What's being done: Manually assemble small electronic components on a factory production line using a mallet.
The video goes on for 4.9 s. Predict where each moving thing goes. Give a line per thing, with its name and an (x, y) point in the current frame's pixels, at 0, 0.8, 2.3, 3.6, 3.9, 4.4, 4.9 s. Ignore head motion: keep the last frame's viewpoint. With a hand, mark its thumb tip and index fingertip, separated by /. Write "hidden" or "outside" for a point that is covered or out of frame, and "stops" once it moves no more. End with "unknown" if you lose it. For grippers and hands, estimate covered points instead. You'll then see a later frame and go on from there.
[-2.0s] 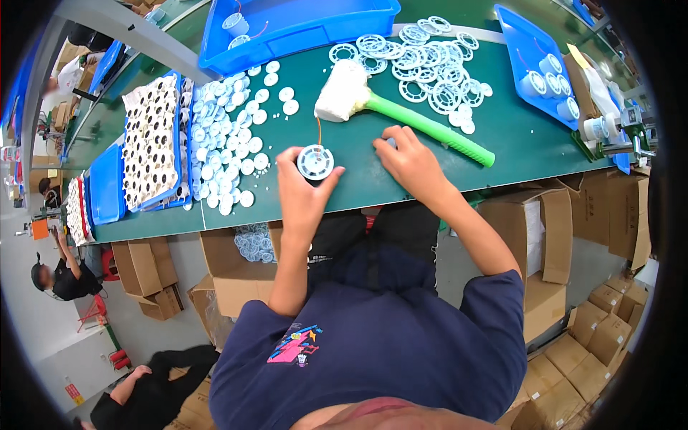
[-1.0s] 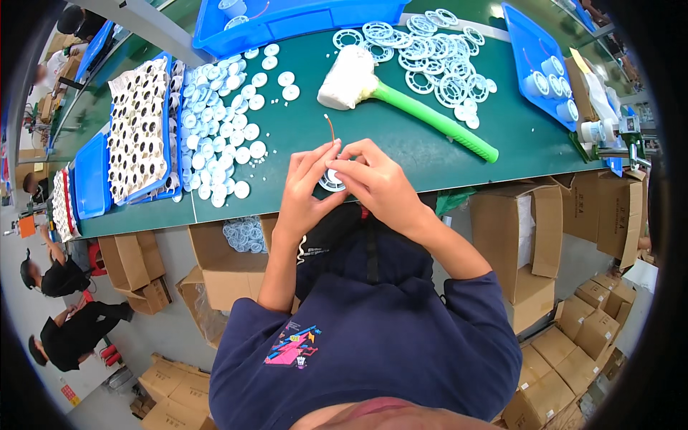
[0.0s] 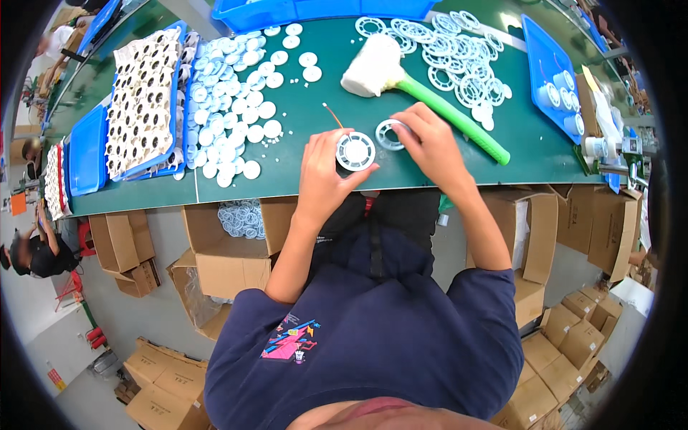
green-handled mallet with wrapped white head: (411, 86) (411, 86) (411, 86) (424, 135) (426, 201) (383, 131) (426, 101)
pale blue slotted plastic ring: (390, 134) (354, 153) (356, 152) hidden hidden hidden hidden
left hand: (369, 166)/(349, 133) (370, 165)/(344, 139) (374, 167)/(348, 136) (378, 167)/(339, 125) (371, 171)/(337, 123) (379, 172)/(335, 133) (375, 171)/(348, 140)
right hand: (396, 126)/(398, 115) (345, 171)/(354, 134) (348, 169)/(357, 133) (436, 163)/(435, 150) (429, 212)/(430, 172) (386, 155)/(389, 121) (420, 109)/(428, 82)

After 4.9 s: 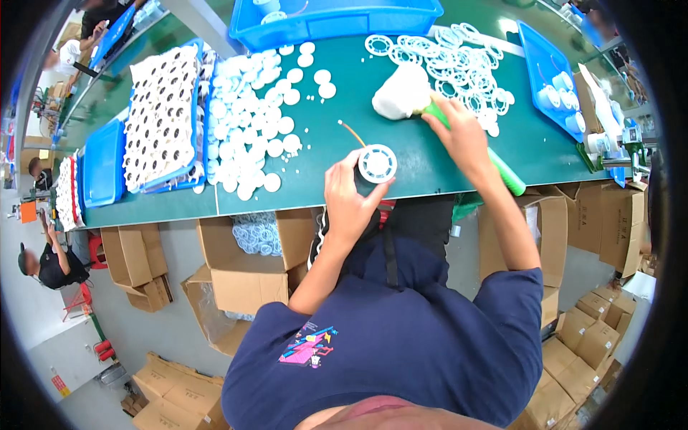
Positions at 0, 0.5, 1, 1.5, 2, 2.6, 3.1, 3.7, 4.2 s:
pale blue cylindrical housing with wire: (377, 163) (507, 80) (534, 83) (538, 87) stops
large blue plastic bin: (333, 15) (333, 15) (333, 15) (333, 15) outside outside outside outside outside
left hand: (387, 181)/(359, 152) (415, 172)/(407, 127) (255, 25)/(248, 2) (255, 24)/(245, 21) (257, 13)/(239, 1) (241, 14)/(234, 1) (261, 9)/outside (256, 8)/outside (264, 14)/(261, 6)
right hand: (425, 119)/(431, 93) (501, 87)/(517, 71) (530, 82)/(541, 72) (525, 86)/(540, 78) (477, 60)/(491, 44) outside outside outside outside

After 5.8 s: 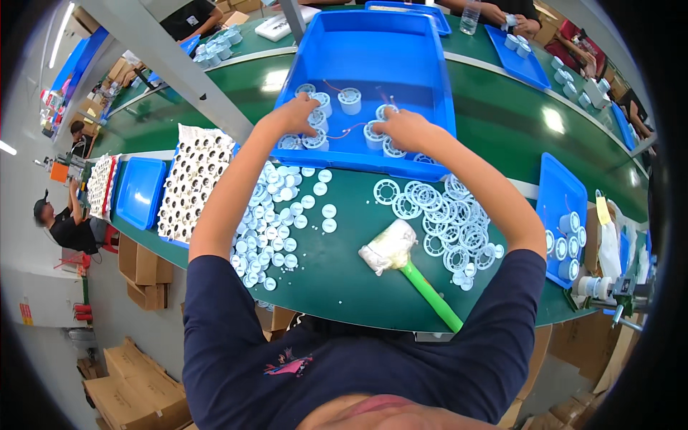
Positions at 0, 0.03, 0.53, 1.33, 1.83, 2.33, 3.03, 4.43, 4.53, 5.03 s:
green-handled mallet with wrapped white head: (407, 268) (407, 268) (407, 268) (407, 268) (407, 268) (407, 268) (415, 266) (513, 294) stops
bunch of four pale blue wired housings: (386, 131) (391, 131) (411, 125) (321, 270) (327, 269) stops
pale blue cylindrical housing with wire: hidden hidden (342, 130) (342, 130) (352, 128) (396, 252) hidden (371, 270) stops
pale blue cylindrical housing with wire: hidden hidden hidden hidden hidden hidden (367, 286) (429, 274) stops
pale blue cylindrical housing with wire: hidden hidden hidden hidden hidden hidden (342, 307) (396, 297) (396, 297) (387, 312)
pale blue cylindrical housing with wire: hidden hidden hidden hidden hidden hidden (363, 305) (421, 302) stops
left hand: (314, 137)/(322, 105) (313, 136)/(322, 106) (318, 136)/(329, 119) (320, 131)/(317, 113) (319, 129)/(320, 126) (316, 117)/(315, 114) (335, 303)/(356, 286) (390, 307)/(386, 276) (397, 309)/(396, 277) (397, 331)/(400, 303)
right hand: (395, 142)/(374, 135) (402, 142)/(380, 133) (421, 135)/(405, 118) (340, 266)/(320, 258) (355, 134)/(349, 121) (393, 269)/(406, 254) (408, 270)/(419, 262) (451, 278)/(462, 266) (453, 275)/(461, 266) (471, 287)/(475, 282)

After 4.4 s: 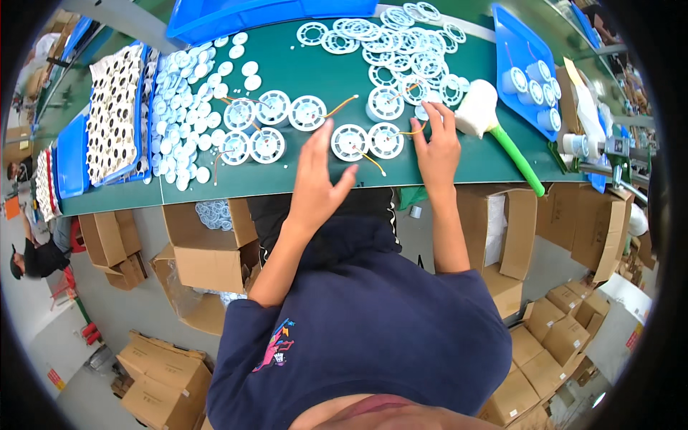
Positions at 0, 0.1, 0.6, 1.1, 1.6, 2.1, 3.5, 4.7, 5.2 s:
green-handled mallet with wrapped white head: (495, 129) (495, 129) (495, 129) (495, 129) (495, 129) (495, 129) (495, 129) (495, 129) (516, 165)
pale blue cylindrical housing with wire: (349, 142) (349, 142) (346, 165) (349, 176) (343, 171) (343, 168) (346, 169) (346, 161) (347, 168)
small white plastic disc: hidden hidden (448, 119) (444, 128) (348, 167) (347, 164) hidden hidden hidden
pale blue slotted plastic ring: hidden hidden hidden hidden hidden (437, 97) (350, 163) hidden hidden
left hand: (349, 166)/(332, 123) (359, 167)/(344, 121) (367, 193)/(359, 152) (360, 192)/(353, 153) (354, 184)/(341, 150) (354, 183)/(340, 148) unknown
right hand: (414, 122)/(423, 106) (415, 119)/(422, 107) (441, 129)/(444, 124) (436, 130)/(443, 125) (380, 161)/(385, 153) (444, 105)/(447, 103) (340, 179)/(361, 153) (496, 144)/(509, 129) (501, 181)/(503, 174)

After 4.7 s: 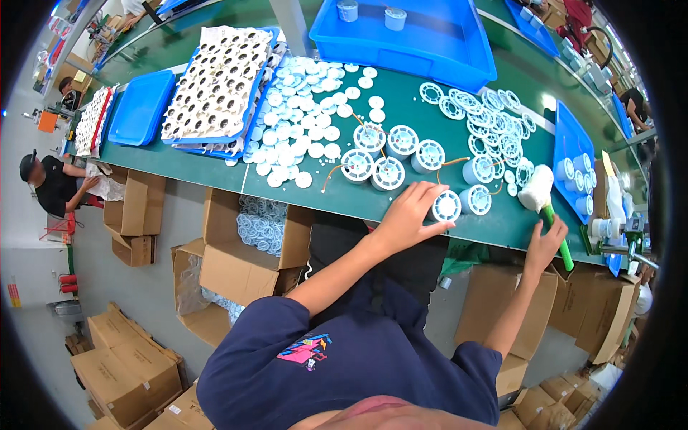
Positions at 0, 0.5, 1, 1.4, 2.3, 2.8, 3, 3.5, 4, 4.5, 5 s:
green-handled mallet with wrapped white head: (545, 210) (564, 236) (505, 224) (481, 221) (486, 259) (532, 227) (530, 219) stops
pale blue cylindrical housing with wire: (445, 206) (446, 212) (447, 214) (445, 218) (443, 215) (439, 212) (449, 206) (568, 174) (569, 143) stops
pale blue cylindrical housing with wire: (476, 200) (476, 200) (476, 200) (476, 200) (476, 200) (476, 200) (476, 200) (476, 200) (459, 203) (456, 212) (450, 207)
small white plastic disc: hidden hidden hidden hidden hidden (512, 188) (512, 188) (512, 188) (512, 188) (490, 196) (453, 205)
left hand: (449, 226)/(447, 187) (441, 232)/(448, 193) (445, 236)/(453, 191) (444, 233)/(442, 182) (434, 233)/(441, 195) (432, 229)/(434, 195) (444, 224)/(444, 187) (461, 224)/(469, 183) (459, 218)/(466, 188) (456, 230)/(461, 191) (452, 224)/(455, 188)
right hand: (542, 223)/(554, 212) (549, 249)/(549, 245) (499, 246)/(505, 253) (476, 230)/(499, 228) (471, 270)/(483, 262) (522, 229)/(544, 223) (508, 221)/(530, 212) (562, 174)/(577, 171) (526, 166)/(525, 155) (496, 197)/(493, 187) (517, 198)/(523, 192)

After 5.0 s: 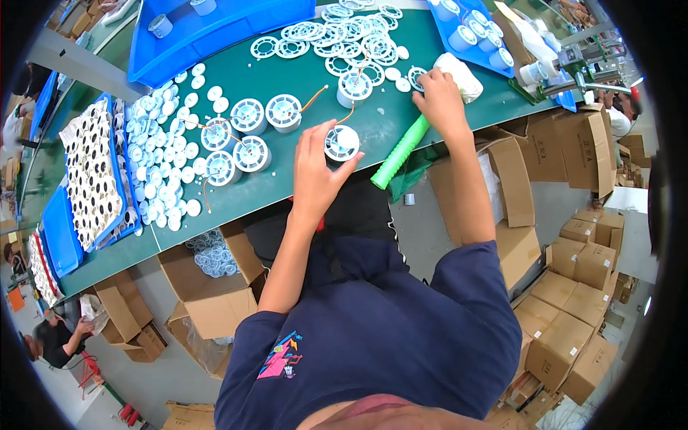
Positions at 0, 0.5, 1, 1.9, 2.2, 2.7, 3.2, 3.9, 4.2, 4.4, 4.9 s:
green-handled mallet with wrapped white head: (428, 116) (428, 116) (428, 116) (428, 116) (428, 116) (445, 108) (432, 113) (422, 127) (404, 104) (384, 111) (398, 172)
pale blue slotted plastic ring: (419, 78) (396, 115) (385, 130) (338, 142) (340, 141) hidden hidden hidden hidden hidden hidden
left hand: (357, 158)/(335, 123) (357, 156)/(335, 122) (357, 157)/(332, 120) (351, 158)/(325, 118) (356, 158)/(326, 119) (362, 159)/(340, 120) (364, 161)/(332, 116) (364, 162)/(334, 120) (362, 161)/(325, 115) (362, 161)/(313, 114) (355, 158)/(314, 112)
right hand: (417, 90)/(421, 81) (405, 109)/(396, 105) (383, 144)/(387, 114) (340, 160)/(342, 123) (339, 160)/(340, 125) (432, 104)/(463, 91) (423, 132)/(421, 117) (421, 155)/(423, 131) (410, 123)/(404, 95) (399, 120)/(386, 93) (413, 165)/(400, 150)

